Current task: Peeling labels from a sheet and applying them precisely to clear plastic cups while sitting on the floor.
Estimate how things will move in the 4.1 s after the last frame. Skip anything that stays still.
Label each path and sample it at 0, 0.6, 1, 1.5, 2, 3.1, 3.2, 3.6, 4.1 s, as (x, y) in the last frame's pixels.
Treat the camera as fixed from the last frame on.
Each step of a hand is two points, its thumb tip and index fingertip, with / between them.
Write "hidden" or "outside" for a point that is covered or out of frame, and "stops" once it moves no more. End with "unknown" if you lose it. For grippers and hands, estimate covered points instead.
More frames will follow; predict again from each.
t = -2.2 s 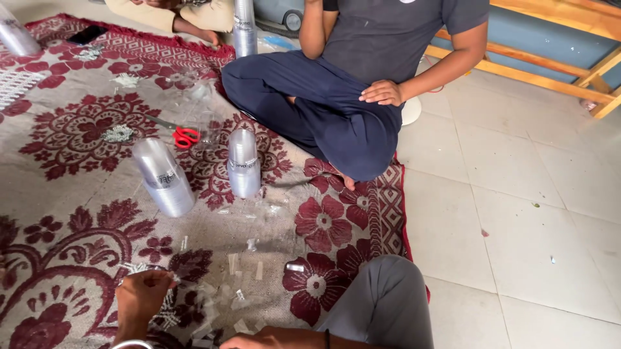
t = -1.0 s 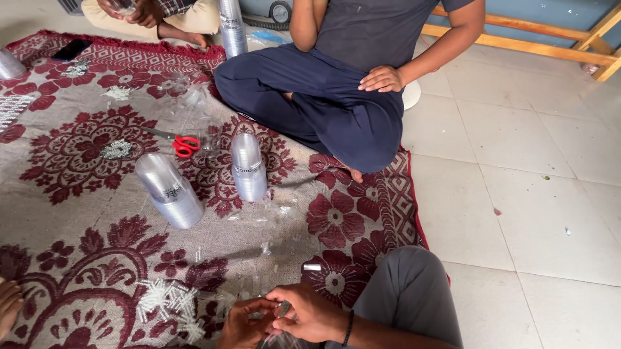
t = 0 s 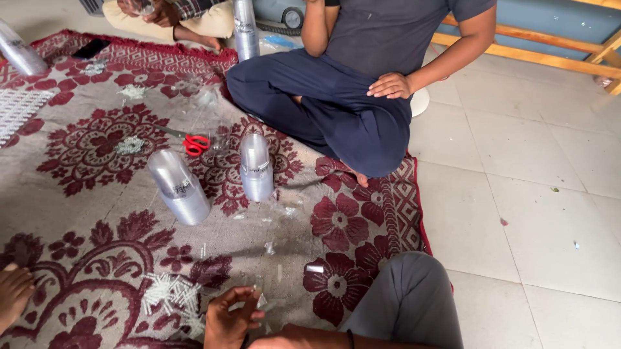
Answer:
small clear label with white print: (259, 296) (269, 294) (284, 302) (289, 309) (290, 299) (298, 268) (297, 269) stops
left hand: (255, 292)/(257, 290) (264, 299)/(263, 291) (278, 314)/(277, 297) (282, 320)/(280, 304) (290, 337)/(297, 325) (288, 273)/(294, 270) (288, 272)/(294, 270) (295, 274)/(303, 271) (293, 276)/(304, 274)
right hand: outside outside (284, 315)/(289, 308) (291, 309)/(289, 301) (295, 301)/(294, 291) (309, 268)/(304, 260) (307, 270)/(302, 259) (309, 270)/(305, 265) (307, 271)/(306, 269)

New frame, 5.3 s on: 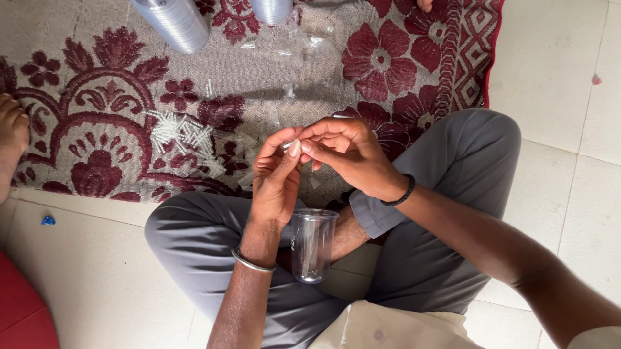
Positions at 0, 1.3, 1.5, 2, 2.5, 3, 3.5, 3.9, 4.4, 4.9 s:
left hand: (291, 146)/(294, 134) (284, 147)/(292, 145) (286, 148)/(292, 147) (287, 151)/(293, 155) (285, 150)/(290, 154) (286, 150)/(290, 155) (283, 149)/(291, 153) (282, 150)/(289, 153) (276, 146)/(267, 138) (295, 151)/(293, 140)
right hand: (307, 146)/(299, 140) (307, 150)/(296, 146) (307, 152)/(296, 148) (306, 153)/(296, 153) (304, 153)/(295, 154) (302, 154)/(293, 153) (302, 151)/(292, 150) (300, 153)/(290, 150) (306, 143)/(301, 148) (303, 142)/(302, 138)

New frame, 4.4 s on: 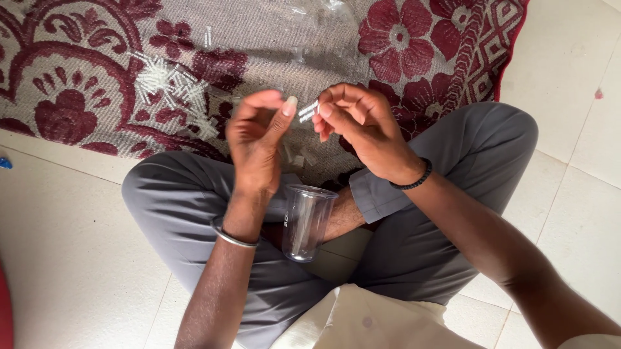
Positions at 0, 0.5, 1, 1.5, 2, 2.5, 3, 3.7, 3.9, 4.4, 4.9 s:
small clear label with white print: (309, 111) (316, 103) (314, 102) (313, 102) (306, 100) (311, 99) (310, 97) (313, 103) (312, 103) (308, 102) (306, 103)
left hand: (288, 109)/(280, 98) (312, 118)/(311, 106) (312, 117)/(313, 108) (311, 119)/(312, 107) (305, 118)/(306, 106) (310, 115)/(310, 101) (308, 116)/(310, 103) (310, 119)/(313, 111) (311, 120)/(312, 109) (309, 119)/(307, 106) (310, 120)/(307, 106)
right hand: (325, 112)/(318, 115) (323, 110)/(321, 105) (319, 106)/(322, 102) (318, 106)/(321, 102) (313, 109)/(309, 96) (319, 106)/(315, 93) (316, 98)/(317, 96) (323, 107)/(318, 104) (323, 106)/(319, 103) (316, 115)/(314, 97) (315, 110)/(310, 98)

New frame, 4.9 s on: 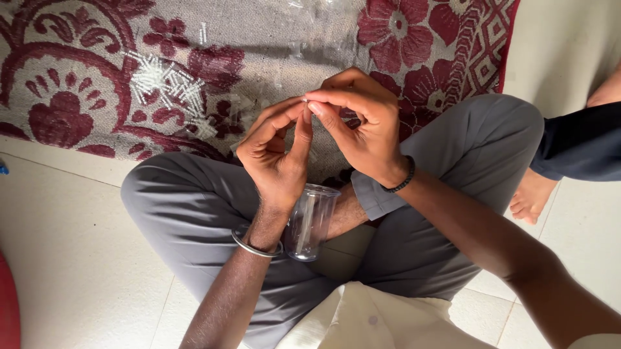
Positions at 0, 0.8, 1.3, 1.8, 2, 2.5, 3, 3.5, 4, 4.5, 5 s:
small clear label with white print: (305, 99) (309, 97) (310, 99) (303, 92) (300, 92) (303, 91) (301, 92) (310, 89) (307, 89) (312, 87) (313, 84)
right hand: (314, 106)/(309, 94) (319, 99)/(312, 93) (320, 102)/(313, 96) (315, 97)/(306, 89) (313, 95)/(305, 90) (314, 93)/(311, 82) (314, 92)/(315, 82) (330, 88)/(327, 77) (322, 88)/(324, 82) (327, 85)/(326, 77) (328, 82)/(328, 75)

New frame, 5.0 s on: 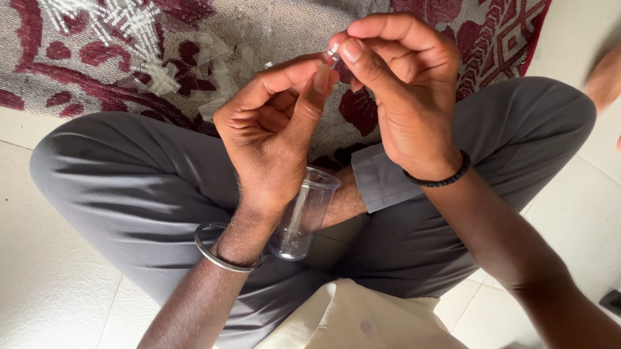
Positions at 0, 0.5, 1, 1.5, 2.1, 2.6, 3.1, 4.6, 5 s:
left hand: (321, 84)/(319, 73) (320, 84)/(321, 70) (315, 87)/(317, 76) (316, 81)/(315, 71) (319, 79)/(319, 68) (321, 84)/(320, 74) (319, 89)/(318, 79) (318, 87)/(301, 63) (319, 88)/(312, 71)
right hand: (355, 51)/(356, 41) (347, 55)/(352, 37) (339, 55)/(348, 42) (341, 52)/(344, 37) (348, 48)/(350, 31) (353, 50)/(350, 39) (343, 57)/(349, 48) (354, 55)/(353, 46) (353, 54)/(349, 53)

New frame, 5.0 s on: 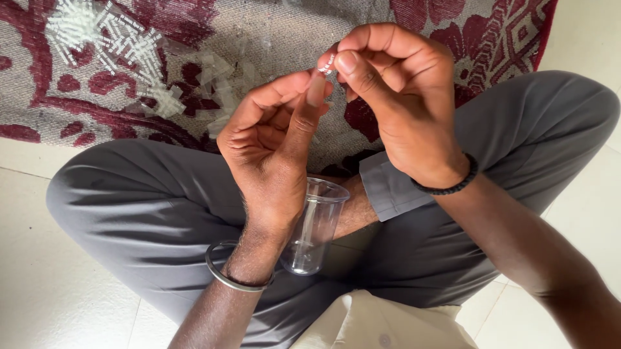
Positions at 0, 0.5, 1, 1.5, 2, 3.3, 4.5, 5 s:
left hand: (313, 99)/(306, 82) (310, 106)/(298, 88) (309, 103)/(296, 86) (309, 102)/(294, 88) (308, 104)/(297, 90) (312, 103)/(304, 85) (307, 99)/(300, 82) (307, 103)/(299, 82)
right hand: (346, 62)/(343, 61) (337, 72)/(339, 58) (338, 59)/(338, 51) (341, 62)/(340, 52) (332, 64)/(334, 53) (324, 97)/(333, 72) (333, 101)/(341, 71) (326, 88)/(333, 74)

